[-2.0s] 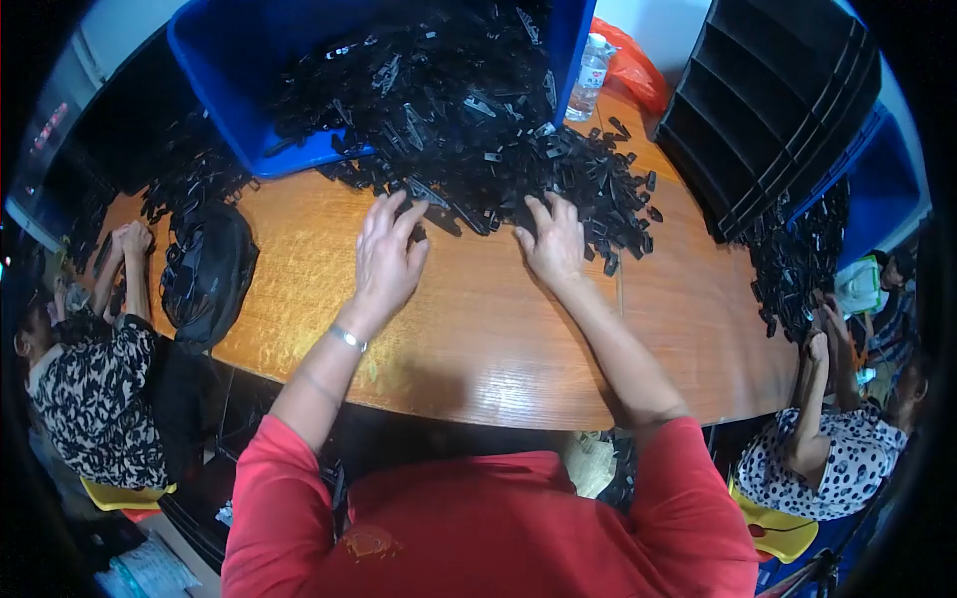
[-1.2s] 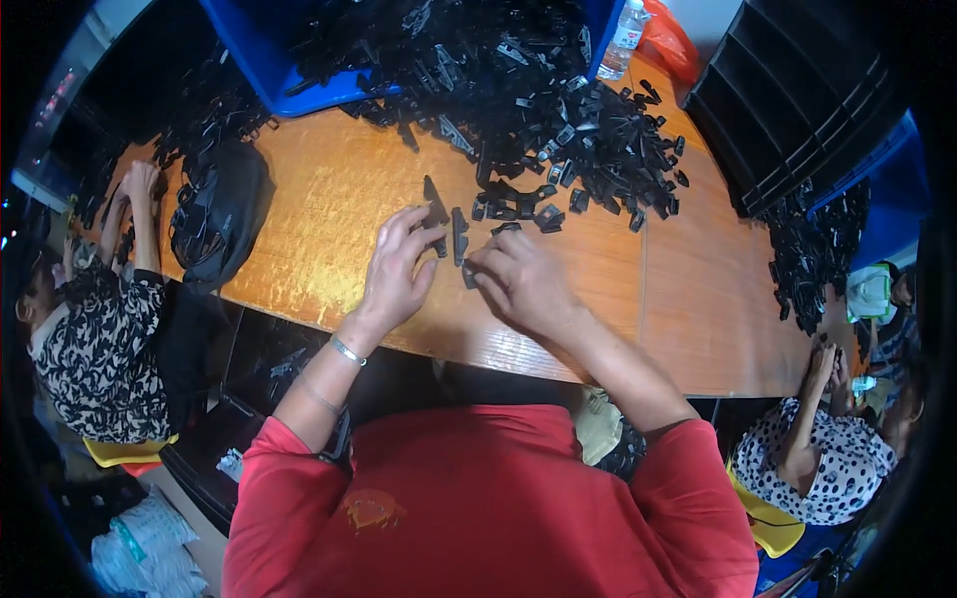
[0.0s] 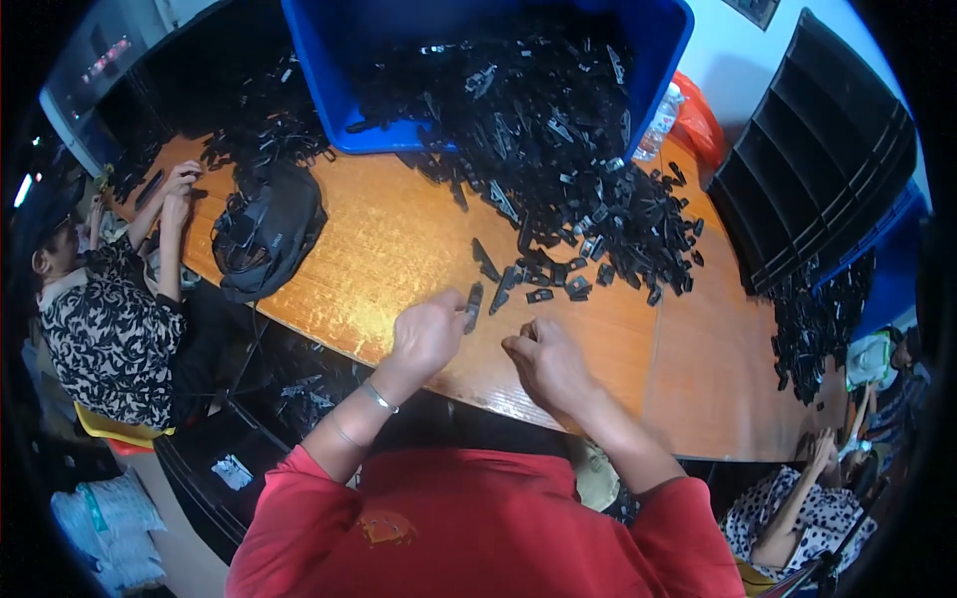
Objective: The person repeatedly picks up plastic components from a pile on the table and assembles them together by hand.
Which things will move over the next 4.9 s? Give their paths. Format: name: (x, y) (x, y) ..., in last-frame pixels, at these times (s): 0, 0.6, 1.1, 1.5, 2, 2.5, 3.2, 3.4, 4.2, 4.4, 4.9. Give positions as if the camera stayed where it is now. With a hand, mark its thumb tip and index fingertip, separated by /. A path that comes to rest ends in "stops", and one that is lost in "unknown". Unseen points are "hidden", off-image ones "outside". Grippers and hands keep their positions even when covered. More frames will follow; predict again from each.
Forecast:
long black plastic clip piece: (473, 306) (479, 329) (478, 343) (392, 369) hidden hidden hidden hidden hidden hidden hidden
long black plastic clip piece: (502, 290) (502, 290) (502, 290) (502, 290) (501, 293) (488, 322) (491, 321) (490, 319) hidden hidden hidden
short black plastic clip piece: (538, 296) (538, 296) (538, 296) (538, 296) (527, 307) (514, 319) (514, 317) (507, 317) hidden hidden hidden
long black plastic clip piece: (484, 259) (484, 259) (484, 259) (484, 259) (484, 259) (484, 259) (484, 259) (484, 259) (484, 259) (484, 275) (486, 317)
left hand: (462, 318)/(459, 309) (464, 337)/(463, 320) (473, 349)/(468, 337) (378, 372)/(381, 359) (494, 310)/(497, 285) (479, 330)/(480, 316) (481, 328)/(479, 319) (482, 324)/(479, 314) (428, 287)/(442, 260) (472, 270)/(490, 253) (474, 311)/(482, 299)
right hand: (514, 352)/(511, 345) (529, 344)/(531, 338) (506, 349)/(505, 334) (516, 342)/(516, 332) (541, 338)/(541, 334) (519, 330)/(517, 314) (523, 325)/(522, 311) (514, 323)/(513, 309) (516, 279)/(522, 276) (515, 291)/(524, 288) (514, 301)/(516, 291)

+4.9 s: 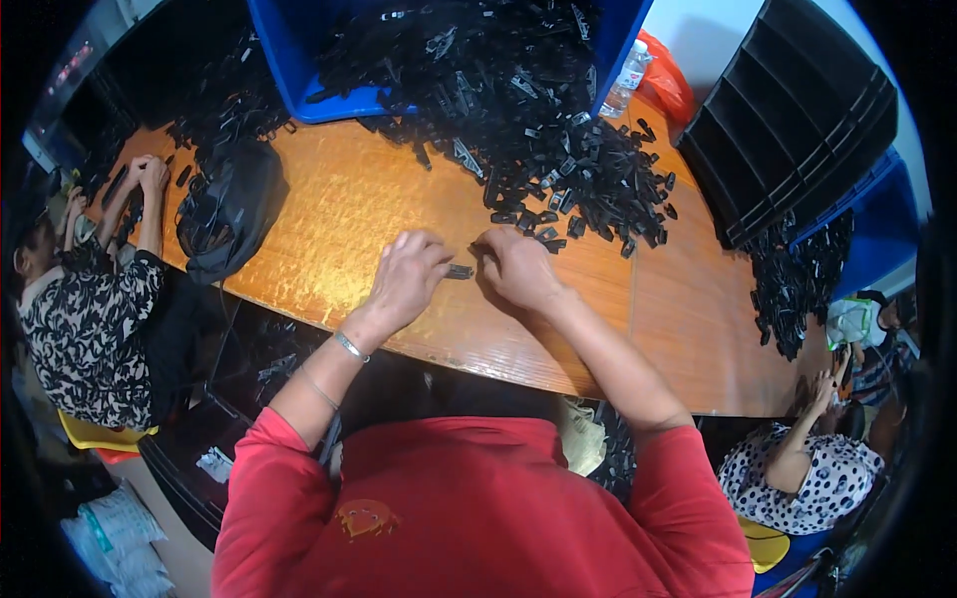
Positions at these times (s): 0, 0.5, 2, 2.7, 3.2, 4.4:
short black plastic clip piece: (478, 250) (465, 301) hidden hidden hidden hidden
long black plastic clip piece: (468, 158) (468, 158) (467, 156) (460, 217) (440, 228) (403, 289)
short black plastic clip piece: hidden hidden (542, 231) (513, 302) (505, 302) (422, 290)
left hand: (443, 268)/(450, 255) (453, 301)/(448, 300) (456, 189)/(463, 175) (444, 218)/(448, 216) (436, 249)/(425, 238) (384, 299)/(378, 291)
right hand: (484, 256)/(485, 247) (463, 310)/(465, 291) (523, 270)/(529, 264) (507, 310)/(513, 298) (505, 311)/(509, 301) (428, 290)/(433, 282)

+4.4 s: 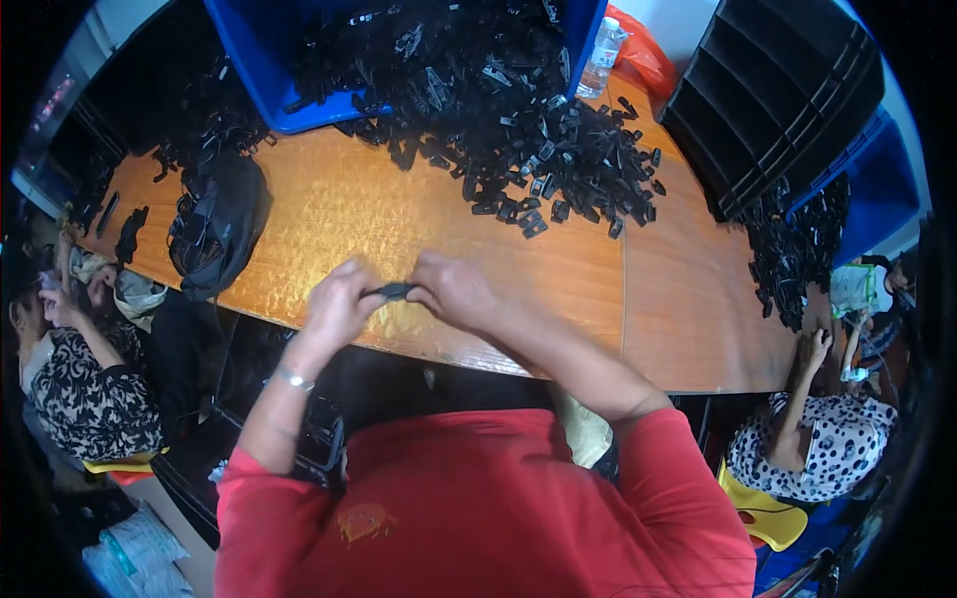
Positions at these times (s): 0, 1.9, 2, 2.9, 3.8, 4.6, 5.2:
handful of black plastic clip pieces: hidden hidden hidden hidden (400, 137) (387, 187) (387, 187)
left hand: (373, 301)/(367, 293) (418, 251)/(414, 241) (419, 250)/(415, 240) (299, 320)/(298, 306) (406, 147)/(393, 128) (342, 139)/(347, 131) (356, 172)/(360, 166)
right hand: (416, 288)/(420, 279) (463, 251)/(471, 234) (461, 248)/(469, 231) (440, 213)/(440, 204) (429, 214)/(442, 211) stops

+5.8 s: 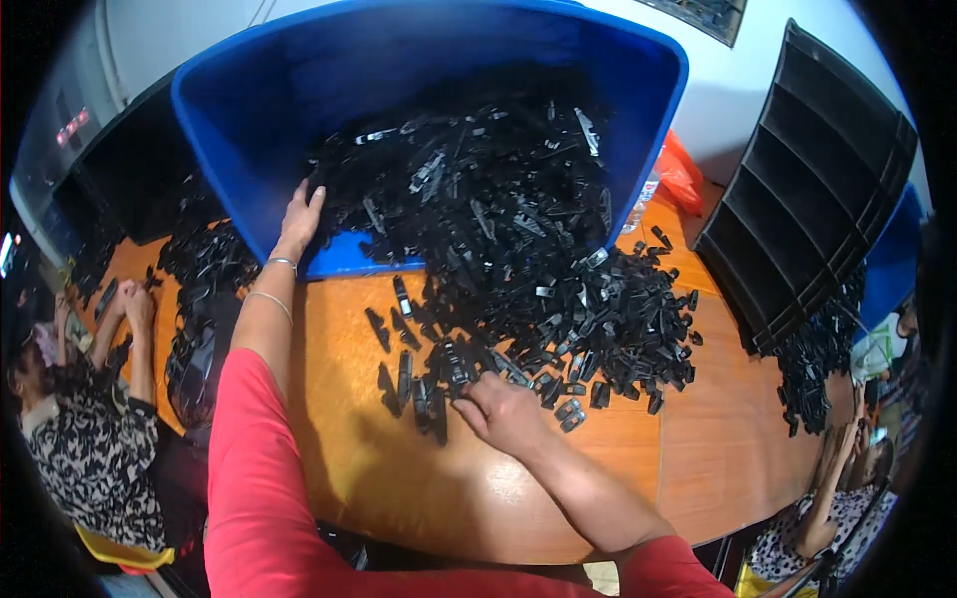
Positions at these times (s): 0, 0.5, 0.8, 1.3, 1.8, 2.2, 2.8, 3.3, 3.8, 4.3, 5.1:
bunch of black plastic clip pieces: (336, 187) (370, 206) (375, 239) (334, 205) (360, 182) (389, 222) (393, 293) (402, 329) (371, 345) stops
long black plastic clip piece: hidden hidden hidden hidden hidden hidden (455, 435) (455, 435) (468, 420) (477, 436) (459, 463)
short black plastic clip piece: hidden hidden hidden hidden hidden hidden hidden hidden (490, 426) (521, 484) (497, 493)
left hand: (323, 187)/(306, 176) (371, 205)/(359, 183) (380, 247)/(375, 218) (317, 177)/(310, 166) (346, 141)/(332, 142) (388, 173)/(388, 167) (402, 254)/(408, 234) (403, 303)/(407, 259) (459, 466)/(472, 451) (484, 484)/(484, 477) (451, 505)/(443, 495)
right hand: (457, 404)/(472, 401) (459, 403)/(475, 399) (459, 400)/(470, 394) (462, 406)/(476, 402) (461, 414)/(472, 406) (462, 406)/(472, 401) (457, 400)/(475, 399) (459, 392)/(474, 390) (487, 436)/(495, 420) (523, 486)/(522, 474) (500, 504)/(502, 487)

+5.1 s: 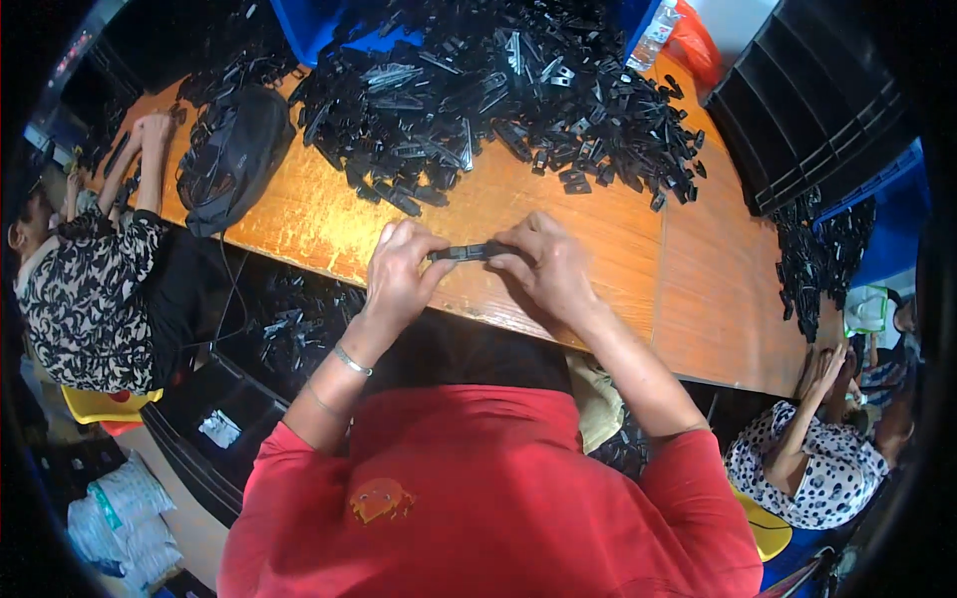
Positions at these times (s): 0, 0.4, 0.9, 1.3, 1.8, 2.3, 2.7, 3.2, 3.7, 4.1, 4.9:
long black plastic clip piece: (458, 254) (458, 260) (361, 283) hidden hidden hidden hidden hidden hidden hidden hidden
short black plastic clip piece: (496, 250) (490, 248) (387, 283) hidden hidden hidden hidden hidden hidden hidden hidden
long black plastic clip piece: (398, 199) (398, 199) (398, 199) (403, 207) (449, 258) (428, 257) (411, 256) hidden hidden hidden hidden
short black plastic clip piece: hidden hidden hidden (573, 194) (501, 251) (462, 250) (433, 250) hidden hidden hidden hidden
long black plastic clip piece: hidden hidden hidden hidden hidden hidden hidden (429, 199) (432, 220) (441, 244) (439, 243)
short black plastic clip piece: hidden hidden hidden hidden hidden hidden hidden hidden (501, 218) (504, 238) (472, 236)
left hand: (447, 264)/(440, 248) (448, 263)/(443, 252) (353, 290)/(352, 271) (387, 216)/(391, 195) (439, 269)/(437, 250) (421, 267)/(414, 253) (408, 269)/(400, 258) (424, 217)/(423, 193) (419, 247)/(416, 237) (421, 257)/(419, 239) (425, 258)/(420, 243)
right hand: (498, 264)/(502, 243) (490, 260)/(491, 237) (501, 243)/(502, 231) (578, 201)/(581, 194) (502, 260)/(504, 242) (461, 262)/(463, 244) (436, 267)/(435, 252) (542, 171)/(539, 162) (496, 229)/(501, 214) (505, 247)/(510, 231) (470, 249)/(469, 229)

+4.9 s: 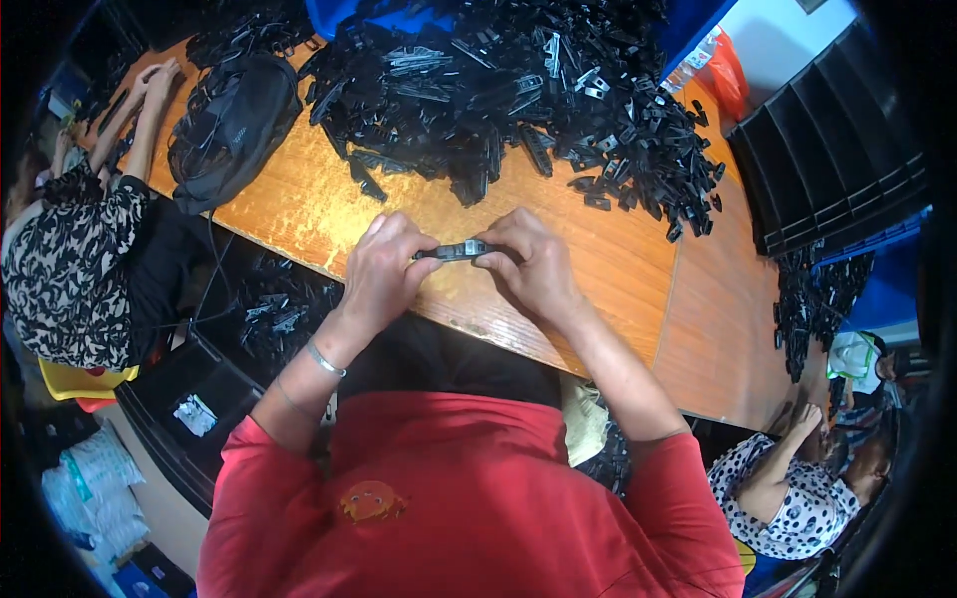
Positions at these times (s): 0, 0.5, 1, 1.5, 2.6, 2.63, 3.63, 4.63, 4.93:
long black plastic clip piece: (447, 251) (323, 277) hidden hidden hidden hidden hidden hidden hidden
short black plastic clip piece: (484, 248) (350, 279) hidden hidden hidden hidden hidden hidden hidden
long black plastic clip piece: hidden hidden hidden (461, 254) (375, 273) (349, 276) hidden hidden hidden
short black plastic clip piece: hidden hidden (592, 198) (514, 253) (402, 274) (376, 276) hidden hidden hidden
long black plastic clip piece: hidden hidden hidden hidden hidden hidden (403, 230) (365, 251) hidden
short black plastic clip piece: hidden hidden hidden hidden hidden hidden (529, 257) (391, 251) hidden
left hand: (430, 265)/(428, 249) (317, 283)/(318, 264) (442, 183)/(448, 157) (443, 260)/(446, 242) (372, 278)/(369, 266) (337, 281)/(337, 268) (394, 244)/(397, 220) (351, 260)/(346, 246) (283, 239)/(289, 218)
right hand: (480, 262)/(482, 240) (490, 259)/(494, 246) (594, 210)/(594, 196) (515, 267)/(517, 242) (482, 262)/(483, 249) (500, 248)/(503, 236) (524, 268)/(529, 248) (401, 259)/(402, 245) (553, 174)/(554, 165)

